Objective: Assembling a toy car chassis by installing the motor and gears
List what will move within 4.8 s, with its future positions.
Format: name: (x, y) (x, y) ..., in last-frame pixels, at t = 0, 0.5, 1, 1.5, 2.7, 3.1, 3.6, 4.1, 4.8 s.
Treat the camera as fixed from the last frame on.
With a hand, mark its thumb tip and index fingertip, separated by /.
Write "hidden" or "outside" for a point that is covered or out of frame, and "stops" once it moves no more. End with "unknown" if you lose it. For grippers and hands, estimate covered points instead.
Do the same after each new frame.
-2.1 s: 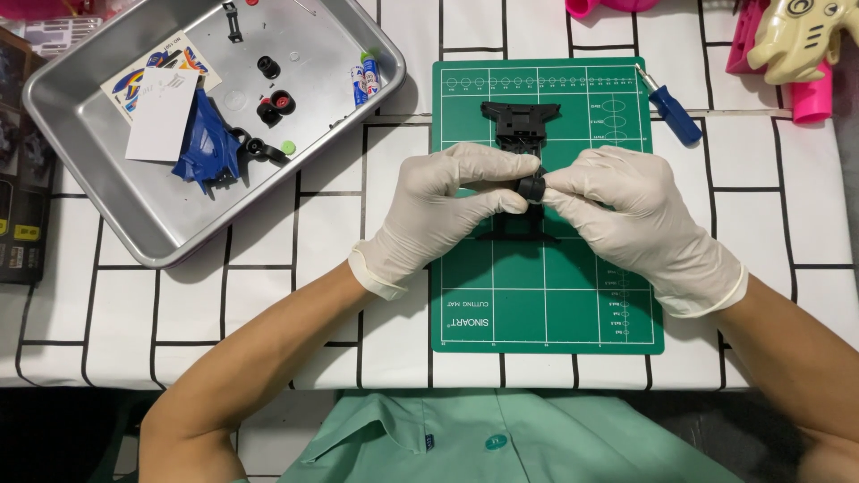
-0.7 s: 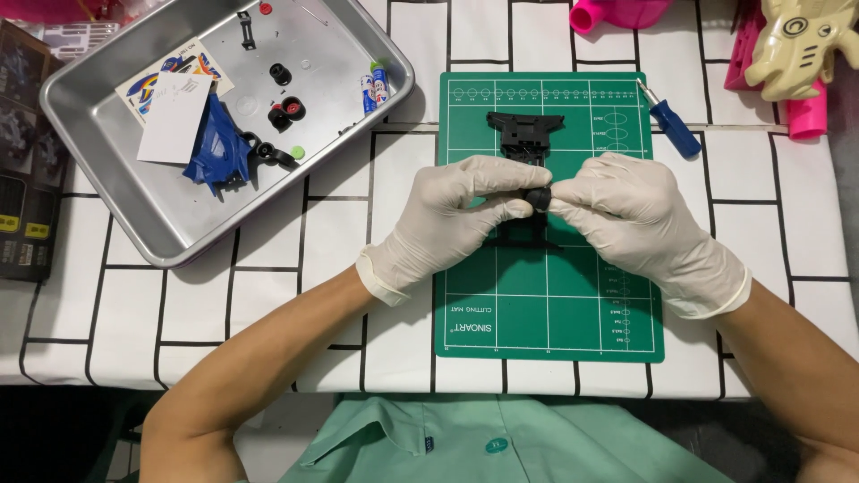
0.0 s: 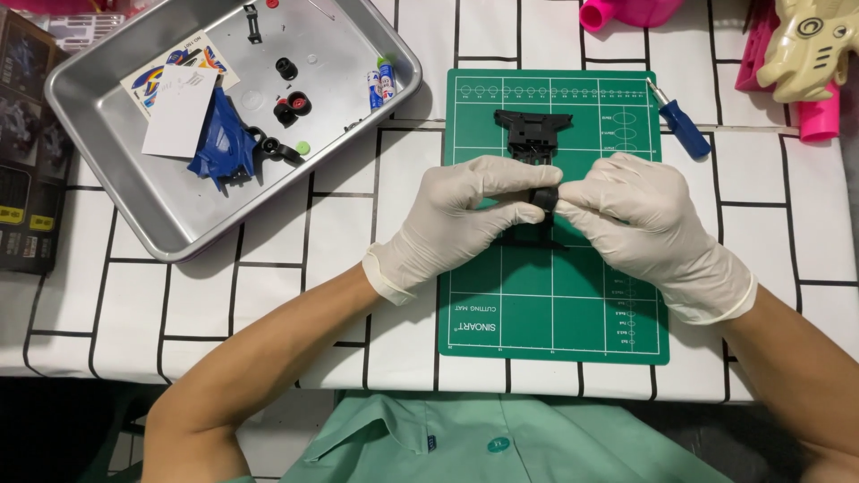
left hand: (550, 215)/(556, 167) (542, 215)/(545, 172) stops

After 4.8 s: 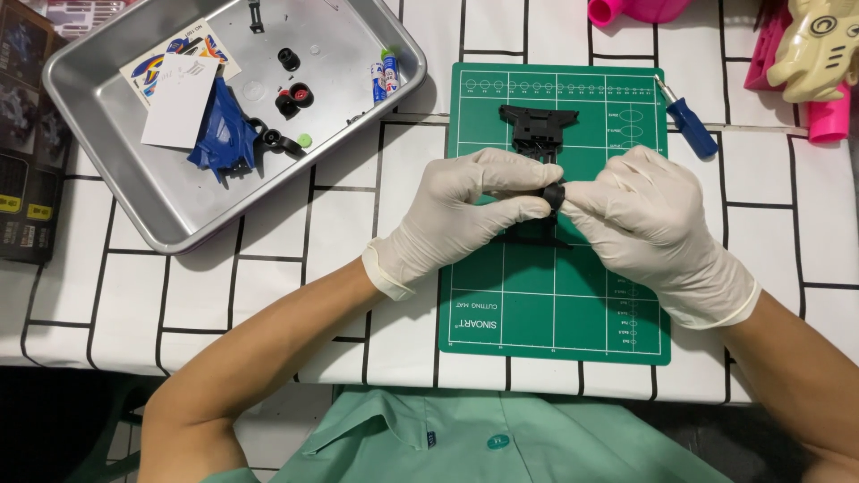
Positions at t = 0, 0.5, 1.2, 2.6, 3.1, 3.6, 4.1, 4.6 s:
right hand: (563, 192)/(558, 187) (567, 190)/(574, 195) (562, 193)/(571, 200) (563, 194)/(556, 204) (562, 187)/(570, 201) (556, 195)/(565, 206) (565, 184)/(571, 200) (561, 192)/(563, 200)

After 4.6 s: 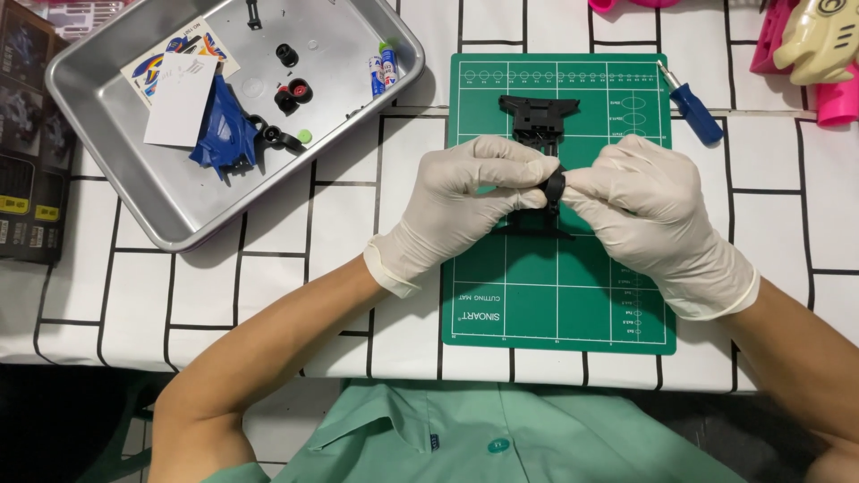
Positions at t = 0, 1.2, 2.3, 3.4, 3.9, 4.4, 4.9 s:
black toy wheel: (554, 185) (556, 176) (557, 172) (537, 138) (545, 145) (576, 191) (637, 190)
thin metal axle: hidden hidden hidden (541, 171) (533, 196) (566, 200) (590, 202)
left hand: (544, 203)/(547, 169) (551, 187)/(558, 157) (547, 176)/(556, 131) (528, 153)/(533, 116) (545, 179)/(539, 96) (553, 199)/(561, 134) (536, 228)/(545, 153)
right hand: (562, 182)/(564, 190) (567, 177)/(572, 192) (586, 156)/(568, 174) (554, 178)/(555, 166) (588, 153)/(595, 139) (567, 198)/(558, 173) (624, 205)/(617, 200)

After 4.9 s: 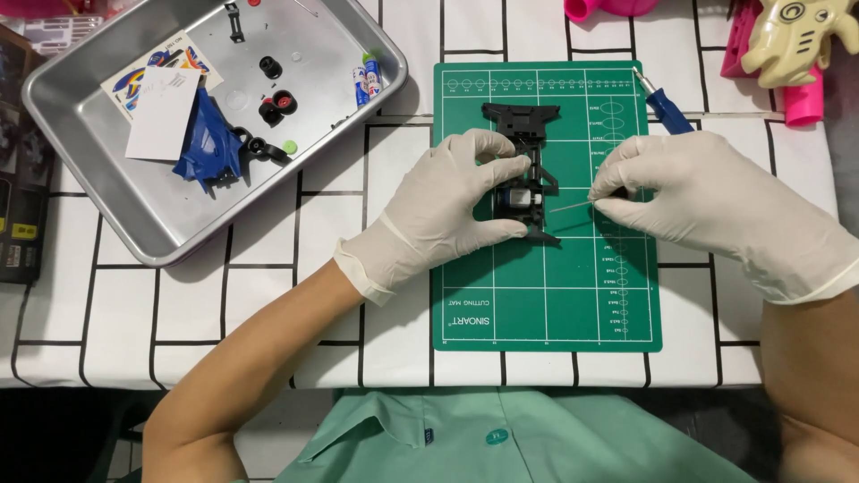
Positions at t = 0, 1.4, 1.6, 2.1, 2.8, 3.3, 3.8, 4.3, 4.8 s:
thin metal axle: (572, 207) (546, 201) (548, 201) stops
small green gear: (290, 146) (290, 146) (290, 146) (290, 146) (290, 146) (357, 157) (431, 169) (511, 182) (516, 182)
left hand: (520, 234)/(526, 160) (512, 221)/(509, 168) (481, 130)/(468, 113) (352, 59)/(375, 52) (272, 141)/(261, 115) (307, 135)/(285, 131) (456, 151)/(464, 140) (508, 190)/(516, 167) (519, 196)/(528, 175)
right hand: (604, 209)/(598, 205) (575, 204)/(565, 203) (578, 204)/(566, 201) (576, 206)/(567, 203) (575, 207)/(568, 206) (576, 206)/(568, 205) (575, 206)/(570, 202) (580, 203)/(571, 202) (583, 204)/(573, 203)

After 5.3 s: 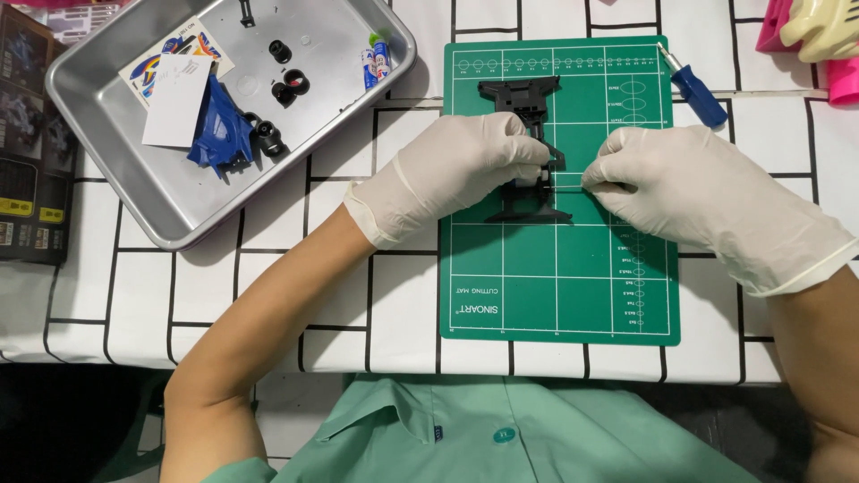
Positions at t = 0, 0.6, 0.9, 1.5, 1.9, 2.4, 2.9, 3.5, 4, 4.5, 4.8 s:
black toy car chassis: (523, 150) (523, 150) (523, 150) (523, 150) (523, 150) (523, 150) (523, 150) (521, 150) (526, 130) (531, 114) (528, 114)
left hand: (529, 174)/(538, 161) (546, 176)/(548, 171) (525, 166)/(527, 186) (547, 163)/(524, 187) (545, 163)/(528, 179) (536, 171)/(517, 187) (539, 235)/(552, 168) (540, 196)/(501, 87) (538, 186)/(512, 104) (542, 178)/(527, 102) (540, 170)/(526, 93)

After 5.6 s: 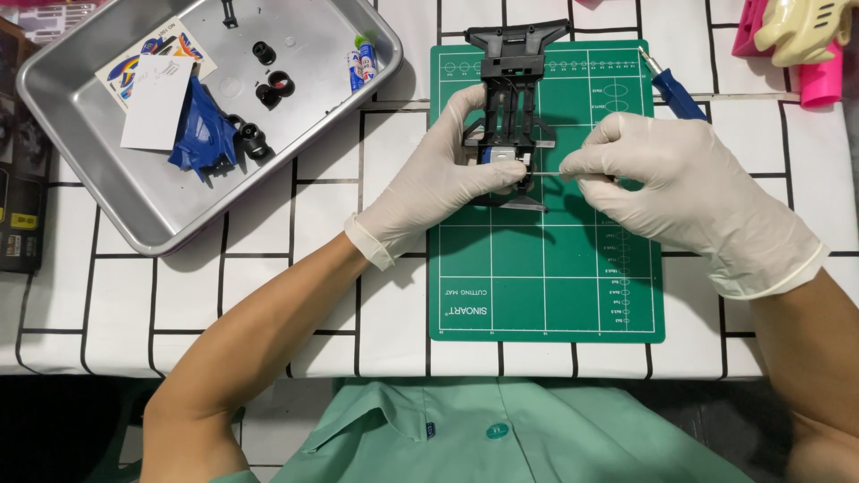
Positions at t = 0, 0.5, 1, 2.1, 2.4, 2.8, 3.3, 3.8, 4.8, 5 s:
black toy wheel: (615, 178) (592, 170) (591, 166) (592, 157) (593, 157) (591, 163) (591, 163) (594, 159) hidden hidden
left hand: (523, 168)/(506, 95) (524, 165)/(503, 95) (524, 164)/(504, 97) (523, 166)/(502, 95) (524, 170)/(502, 100) (524, 172)/(503, 108) stops
right hand: (589, 177)/(568, 173) (552, 172)/(548, 172) (550, 170)/(540, 184) (545, 167)/(545, 174) (548, 167)/(546, 179) (548, 168)/(541, 172) (545, 171)/(541, 174) (546, 169)/(548, 180) (548, 179)/(546, 177) (550, 177)/(547, 188)

